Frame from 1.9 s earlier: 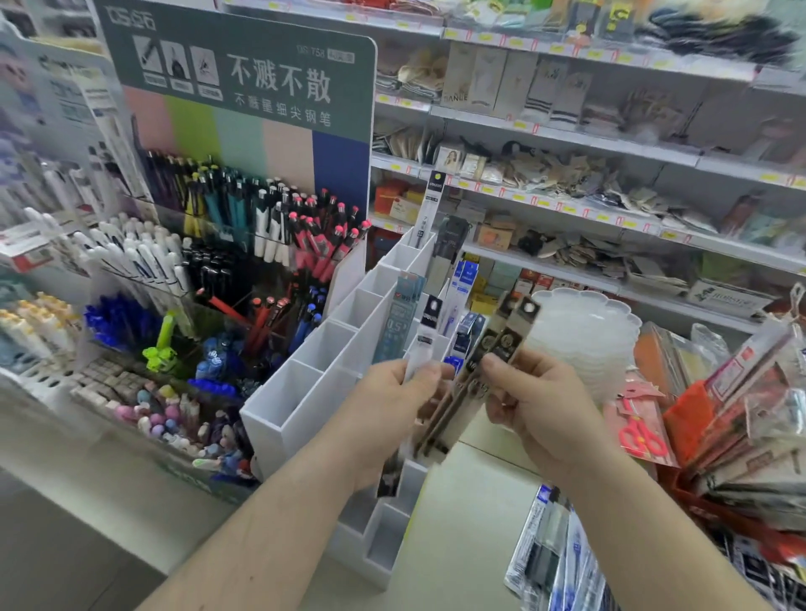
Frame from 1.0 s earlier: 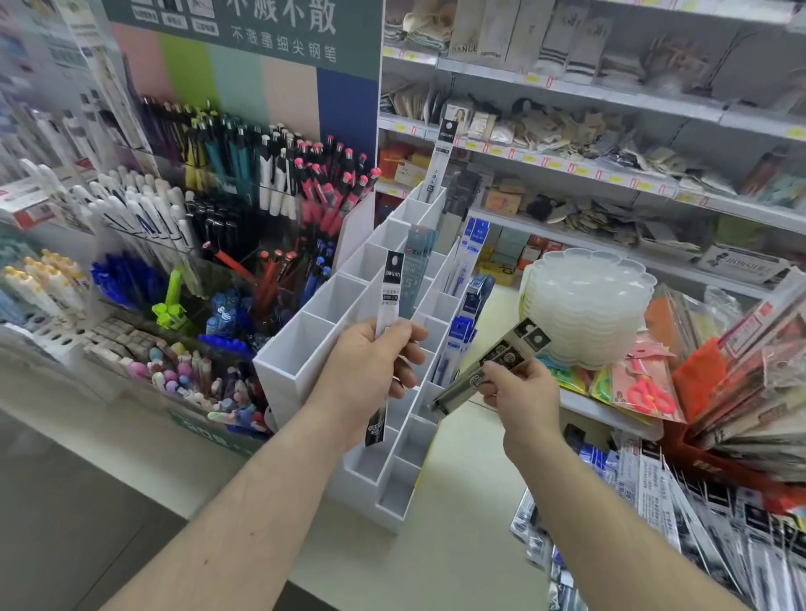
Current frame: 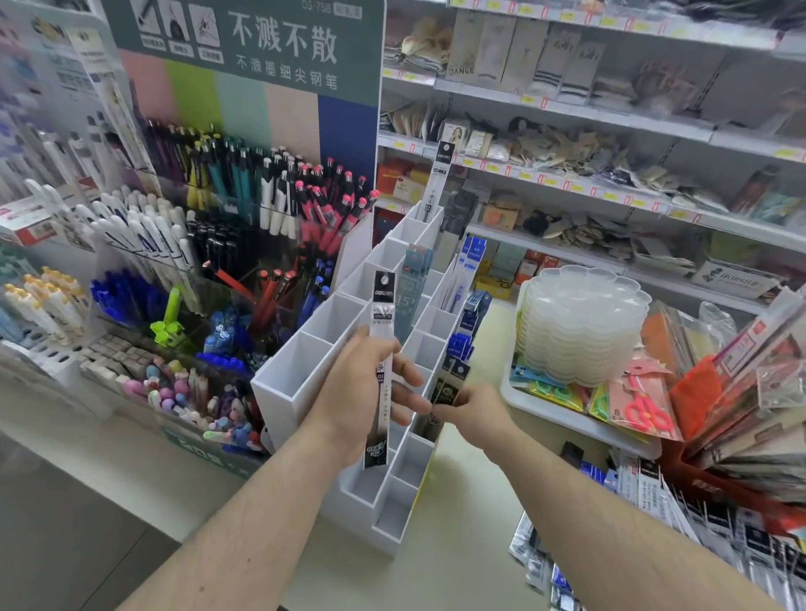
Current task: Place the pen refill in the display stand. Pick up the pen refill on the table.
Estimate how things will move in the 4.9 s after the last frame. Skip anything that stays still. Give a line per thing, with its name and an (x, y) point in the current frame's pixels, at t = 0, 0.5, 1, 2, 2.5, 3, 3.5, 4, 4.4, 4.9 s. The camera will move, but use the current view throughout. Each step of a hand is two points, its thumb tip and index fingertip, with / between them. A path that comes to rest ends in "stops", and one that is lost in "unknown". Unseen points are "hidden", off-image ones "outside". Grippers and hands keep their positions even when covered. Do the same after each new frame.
white pen refill pack with black ends: (380, 368) (422, 367) (503, 340) (433, 185) (438, 197) stops
bundle of assorted pen refill packs: (535, 548) (535, 548) (535, 548) (535, 548) (535, 548) (535, 548) (695, 563) (662, 557) (672, 562) (653, 563)
left hand: (387, 340)/(400, 350) (436, 351)/(455, 348) (422, 337)/(431, 331) (429, 332)/(435, 326) (507, 396)/(519, 389) (549, 539)/(568, 506) (551, 527)/(528, 499) (495, 535)/(497, 490) (521, 539)/(495, 477) (491, 531)/(488, 487)
right hand: (432, 410)/(450, 419) (470, 373)/(473, 380) (527, 319)/(527, 328) (430, 178)/(433, 179) (502, 326)/(498, 326) (593, 577)/(599, 543) (579, 587)/(593, 536) (599, 576)/(608, 543) (621, 554)/(642, 550) (592, 556)/(624, 535)

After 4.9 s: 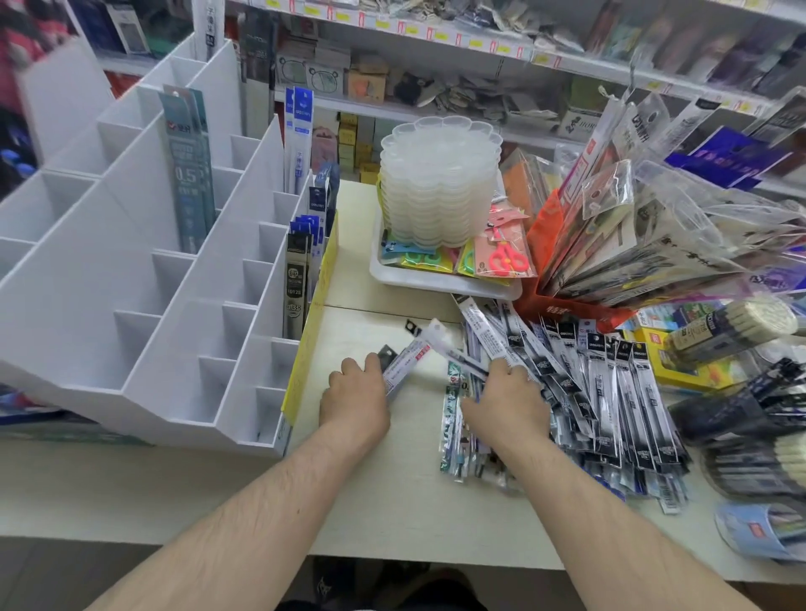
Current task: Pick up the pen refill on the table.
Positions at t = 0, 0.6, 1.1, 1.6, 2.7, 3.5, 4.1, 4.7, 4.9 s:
bundle of assorted pen refill packs: (428, 397) (399, 396) (388, 402) (372, 399) (430, 384) (378, 336) (367, 343) stops
left hand: (378, 405)/(371, 367) (373, 390)/(375, 382) (370, 373)/(350, 375) (347, 391)/(362, 377) (375, 373)/(368, 386) (412, 351)/(392, 331) (394, 361)/(373, 334) (404, 367)/(379, 338) (400, 359)/(378, 336)
right hand: (466, 396)/(492, 371) (450, 398)/(470, 360) (395, 404)/(441, 385) (351, 408)/(407, 380) (413, 411)/(416, 378) (373, 424)/(396, 332) (402, 411)/(405, 343) (409, 428)/(383, 372) (438, 376)/(425, 317)

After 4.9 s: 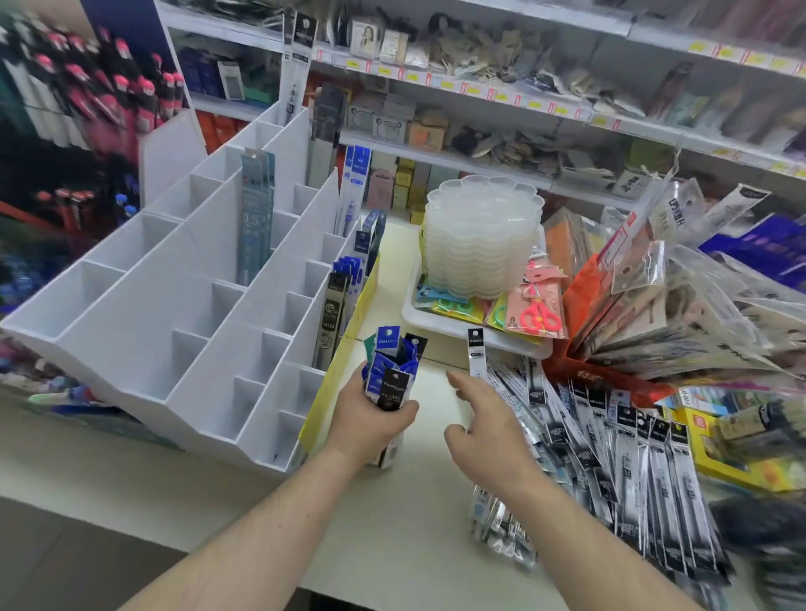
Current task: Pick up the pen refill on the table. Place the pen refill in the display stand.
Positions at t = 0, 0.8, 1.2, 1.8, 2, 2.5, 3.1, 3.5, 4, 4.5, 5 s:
bundle of assorted pen refill packs: (390, 384) (410, 385) (419, 348) (326, 297) (298, 270) (251, 208) (246, 213) (256, 230) (328, 295) (327, 316) (331, 319)
blue and white pen refill packs: hidden hidden hidden hidden hidden (310, 234) (310, 247) (330, 259) (368, 293) (402, 317) (376, 350)
black pen refill pack: (390, 398) (400, 396) (413, 353) (315, 302) (282, 271) (245, 208) (250, 214) (256, 231) (332, 300) (326, 318) (327, 323)
left hand: (417, 404)/(399, 377) (434, 364)/(422, 357) (467, 331)/(441, 318) (349, 327)/(368, 298) (321, 305)/(355, 276) (280, 241)/(317, 220) (266, 246)/(293, 223) (273, 260)/(296, 237) (361, 314)/(370, 287) (365, 336)/(374, 316) (360, 346)/(370, 326)
right hand: (452, 427)/(447, 365) (475, 435)/(472, 359) (418, 443)/(422, 411) (322, 277)/(359, 289) (319, 255)/(328, 277) (274, 205)/(277, 188) (294, 214)/(279, 198) (307, 229)/(306, 211) (346, 247)/(323, 255) (388, 290)/(348, 286) (357, 298)/(353, 302)

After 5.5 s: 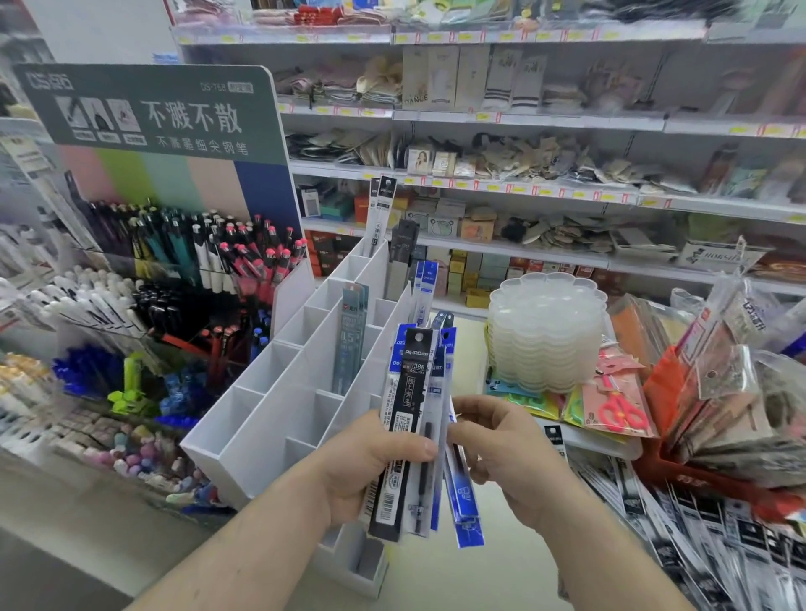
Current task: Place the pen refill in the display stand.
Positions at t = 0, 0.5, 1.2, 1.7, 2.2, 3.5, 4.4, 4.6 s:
bundle of assorted pen refill packs: (407, 428) (394, 418) (376, 392) (384, 386) (376, 377) (350, 367) stops
blue and white pen refill packs: (456, 454) (435, 411) (399, 363) (386, 336) (369, 325) (374, 280) stops
black pen refill pack: (402, 432) (388, 419) (369, 395) (378, 389) (373, 380) (346, 374) stops
left hand: (444, 456)/(450, 432) (431, 436)/(445, 409) (410, 407)/(423, 389) (417, 403)/(429, 384) (405, 395)/(414, 369) (384, 389)/(389, 373) (384, 384)/(387, 370) (392, 389)/(391, 369)
right hand: (441, 432)/(434, 413) (434, 435)/(426, 412) (431, 406)/(418, 389) (433, 372)/(399, 370) (410, 383)/(406, 360) (404, 325)/(411, 310) (427, 296)/(427, 294) (405, 302)/(401, 304)

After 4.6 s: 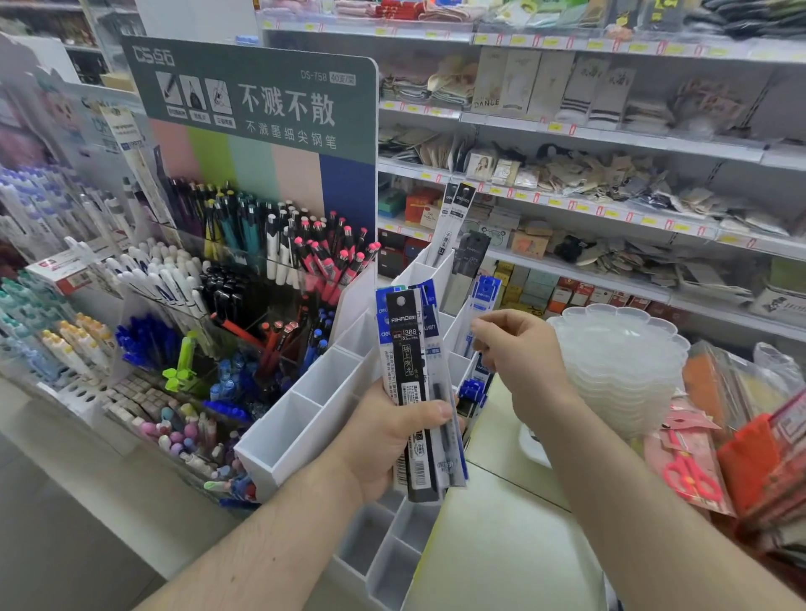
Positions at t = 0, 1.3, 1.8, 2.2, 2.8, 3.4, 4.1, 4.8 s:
bundle of assorted pen refill packs: (418, 392) (428, 405) (434, 407) (429, 403) (433, 405) (425, 401) (439, 411) (430, 404)
blue and white pen refill packs: hidden (494, 427) (512, 439) (526, 428) (520, 410) (536, 410) (509, 411) (577, 398)
black pen refill pack: (412, 396) (424, 407) (429, 410) (424, 405) (424, 406) (425, 404) (438, 418) (432, 410)
left hand: (459, 423)/(454, 397) (455, 432)/(468, 394) (458, 435)/(467, 402) (457, 435)/(463, 403) (461, 436)/(470, 389) (463, 416)/(460, 407) (476, 438)/(468, 398) (471, 430)/(455, 394)
right hand: (472, 323)/(468, 325) (466, 391)/(458, 383) (490, 401)/(474, 385) (492, 384)/(489, 390) (462, 400)/(473, 407) (515, 375)/(512, 382) (488, 378)/(475, 363) (544, 371)/(531, 366)

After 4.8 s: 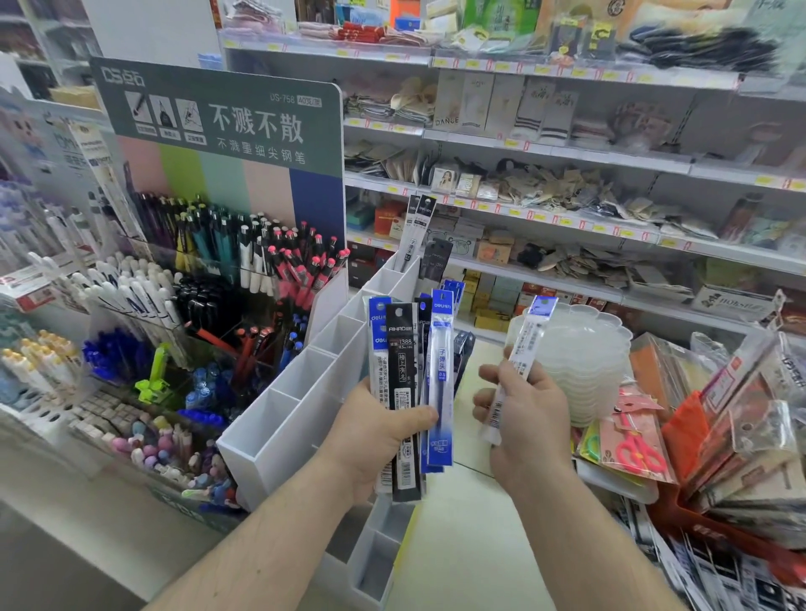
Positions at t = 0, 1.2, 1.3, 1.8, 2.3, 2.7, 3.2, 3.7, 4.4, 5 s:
bundle of assorted pen refill packs: (401, 397) (378, 377) (377, 377) (376, 377) (375, 378) (376, 379) (376, 377) (382, 380) (394, 382) (387, 380)
blue and white pen refill packs: (519, 369) (495, 298) (481, 291) (442, 312) (442, 299) stops
black pen refill pack: (403, 402) (380, 380) (379, 380) (379, 382) (380, 382) (381, 383) (382, 381) (419, 381) (448, 357) (457, 382)
left hand: (439, 417)/(424, 387) (432, 389)/(411, 379) (418, 386)/(403, 373) (415, 389)/(398, 374) (418, 390)/(403, 380) (416, 388)/(400, 378) (419, 391)/(410, 379) (408, 402)/(413, 359) (425, 392)/(418, 357) (420, 396)/(410, 360)
right hand: (501, 360)/(490, 355) (492, 314)/(486, 317) (480, 304)/(476, 308) (436, 332)/(431, 340) (436, 318)/(458, 267) (437, 330)/(448, 271) (432, 326)/(421, 321) (399, 368)/(401, 361) (403, 369)/(427, 358) (438, 351)/(425, 357)

